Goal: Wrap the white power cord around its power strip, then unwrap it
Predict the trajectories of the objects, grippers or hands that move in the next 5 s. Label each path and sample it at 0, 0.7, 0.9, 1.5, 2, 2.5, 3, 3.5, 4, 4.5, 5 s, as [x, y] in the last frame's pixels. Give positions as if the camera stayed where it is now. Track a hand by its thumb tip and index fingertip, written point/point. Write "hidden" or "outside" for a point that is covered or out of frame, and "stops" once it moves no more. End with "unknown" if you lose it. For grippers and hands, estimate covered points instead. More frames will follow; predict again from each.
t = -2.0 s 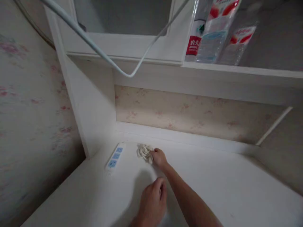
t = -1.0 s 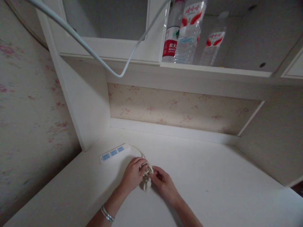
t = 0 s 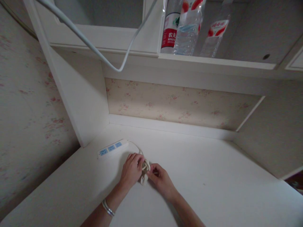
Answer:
left hand: [143, 159]/[144, 160] [141, 157]/[142, 158] [141, 157]/[143, 158] [140, 156]/[139, 159] [139, 155]/[140, 158] [140, 156]/[141, 160] [140, 153]/[140, 153] [145, 157]/[146, 153] [142, 156]/[146, 156] [144, 161]/[148, 153] [147, 164]/[147, 159]
right hand: [149, 171]/[150, 173] [149, 173]/[150, 173] [147, 177]/[150, 174] [150, 169]/[150, 172] [152, 168]/[154, 171] [153, 170]/[149, 170] [156, 165]/[157, 161] [160, 160]/[159, 164] [157, 164]/[159, 158] [156, 165]/[158, 159] [153, 169]/[150, 164]

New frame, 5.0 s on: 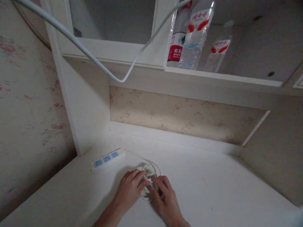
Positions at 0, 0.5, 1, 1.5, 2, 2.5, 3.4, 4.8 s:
white power cord: [149, 183] [149, 186] [145, 188] [145, 190] [146, 190] [147, 190] [151, 187] [154, 192]
left hand: [147, 181]/[148, 173] [147, 177]/[149, 178] [141, 171]/[144, 176] [141, 169]/[143, 176] [142, 171]/[145, 172] [143, 170]/[146, 175] [148, 176]/[149, 183] [149, 187]/[153, 180]
right hand: [154, 187]/[151, 180] [156, 186]/[153, 183] [149, 192]/[153, 197] [165, 174]/[162, 188] [167, 176]/[164, 188] [163, 177]/[162, 183] [179, 171]/[172, 181] [177, 172]/[173, 175]

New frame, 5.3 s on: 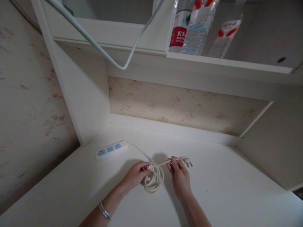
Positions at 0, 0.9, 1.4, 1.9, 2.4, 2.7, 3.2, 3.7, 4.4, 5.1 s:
white power cord: [154, 177] [158, 176] [155, 177] [152, 175] [152, 171] [153, 171] [154, 172] [155, 173] [152, 179] [150, 172]
left hand: [151, 172]/[153, 167] [152, 168]/[156, 165] [153, 168]/[157, 165] [149, 166]/[152, 161] [145, 162]/[147, 157] [147, 164]/[149, 162] [148, 166]/[149, 166] [149, 166]/[151, 168] [151, 166]/[153, 171] [150, 164]/[154, 164]
right hand: [173, 160]/[172, 159] [174, 159]/[173, 156] [165, 162]/[162, 161] [156, 168]/[154, 162] [167, 167]/[163, 167] [169, 163]/[170, 156] [167, 165]/[167, 161] unknown

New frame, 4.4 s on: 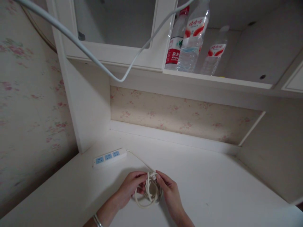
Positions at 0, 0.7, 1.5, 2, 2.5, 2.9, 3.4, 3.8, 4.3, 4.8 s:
white power cord: [149, 189] [148, 181] [157, 179] [151, 179] [158, 181] [158, 182] [154, 192] [152, 191] [150, 182] [150, 187]
left hand: [148, 175]/[151, 180] [148, 172]/[152, 172] [140, 167]/[140, 164] [140, 165]/[136, 160] [152, 183]/[153, 174] [154, 186]/[155, 183] [155, 186]/[156, 183] [152, 183]/[154, 178] [146, 175]/[147, 171] [149, 176]/[149, 176]
right hand: [158, 176]/[154, 170] [149, 186]/[150, 188] [169, 171]/[165, 171] [154, 186]/[153, 177] [168, 172]/[164, 173] [173, 170]/[168, 170] [169, 171]/[166, 170] [175, 166]/[173, 165] [178, 167]/[178, 168] [170, 169]/[171, 170]

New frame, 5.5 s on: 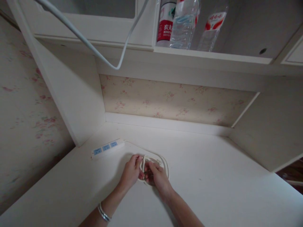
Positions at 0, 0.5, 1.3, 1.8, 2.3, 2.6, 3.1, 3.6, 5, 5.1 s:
white power cord: [147, 167] [145, 168] [148, 167] [151, 162] [150, 162] [149, 163] [154, 164] [152, 164] [149, 158] [149, 160]
left hand: [142, 157]/[143, 159] [139, 156]/[140, 159] [143, 158]/[146, 162] [138, 154]/[139, 157] [138, 155]/[137, 158] [141, 157]/[141, 159] [150, 166]/[150, 158] [147, 173]/[151, 169] [148, 165]/[151, 159] [150, 167]/[154, 164]
right hand: [150, 160]/[146, 168] [148, 164]/[146, 171] [158, 157]/[155, 164] [162, 156]/[159, 162] [166, 154]/[165, 155] [154, 166]/[153, 160] [162, 158]/[158, 163] [175, 152]/[171, 157] [161, 158]/[164, 159] [164, 156]/[170, 161]

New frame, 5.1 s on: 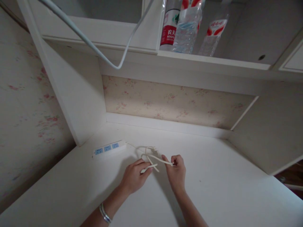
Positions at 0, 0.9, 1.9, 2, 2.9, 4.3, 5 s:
white power cord: [150, 161] [143, 162] [143, 168] [144, 167] [144, 164] [152, 165] [163, 167]
left hand: [151, 168]/[155, 164] [140, 155]/[139, 154] [140, 157]/[141, 157] [140, 158]/[144, 158] [139, 157]/[140, 157] [136, 151]/[145, 157] [139, 155]/[147, 170]
right hand: [165, 156]/[170, 162] [153, 166]/[156, 174] [168, 162]/[163, 165] [168, 162]/[163, 165] [186, 151]/[186, 148] [171, 153]/[172, 147] [184, 153]/[186, 146]

